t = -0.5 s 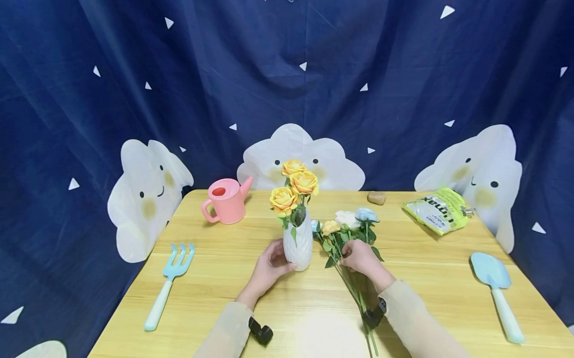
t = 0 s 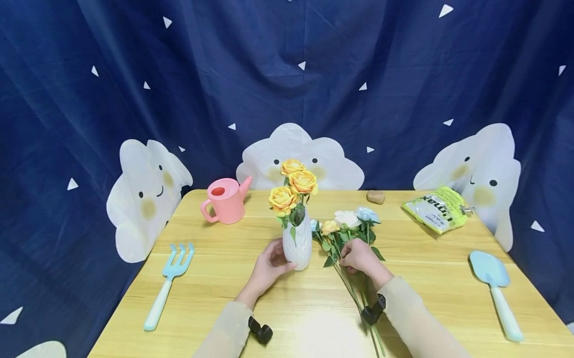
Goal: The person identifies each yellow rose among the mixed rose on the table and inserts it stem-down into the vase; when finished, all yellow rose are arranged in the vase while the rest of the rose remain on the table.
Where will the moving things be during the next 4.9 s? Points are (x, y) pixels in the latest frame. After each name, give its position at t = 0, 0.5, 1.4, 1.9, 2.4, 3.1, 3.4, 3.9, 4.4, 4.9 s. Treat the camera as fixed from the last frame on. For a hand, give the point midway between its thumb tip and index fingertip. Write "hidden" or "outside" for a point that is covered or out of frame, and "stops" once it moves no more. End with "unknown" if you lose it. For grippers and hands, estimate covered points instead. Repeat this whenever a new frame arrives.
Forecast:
yellow rose: (335, 246) (339, 241) (349, 216) (371, 189) (395, 160) (355, 162) (343, 164) (336, 157) (329, 167) (326, 173)
right hand: (340, 262) (341, 254) (348, 227) (361, 201) (377, 169) (345, 173) (332, 177) (326, 169) (318, 183) (316, 191)

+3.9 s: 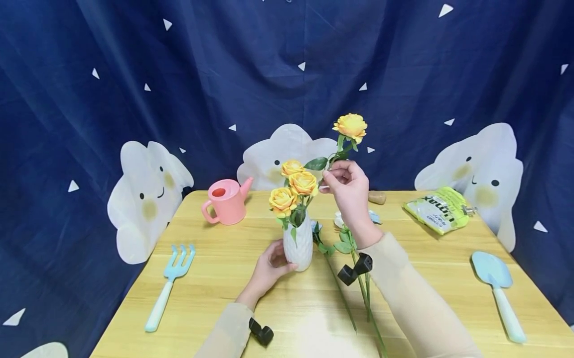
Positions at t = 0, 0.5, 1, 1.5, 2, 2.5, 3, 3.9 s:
yellow rose: (335, 158) (329, 168) (326, 173) (322, 172) (316, 169) (317, 176) stops
right hand: (326, 170) (318, 184) (316, 192) (313, 193) (309, 193) (308, 201) (314, 215) (337, 234)

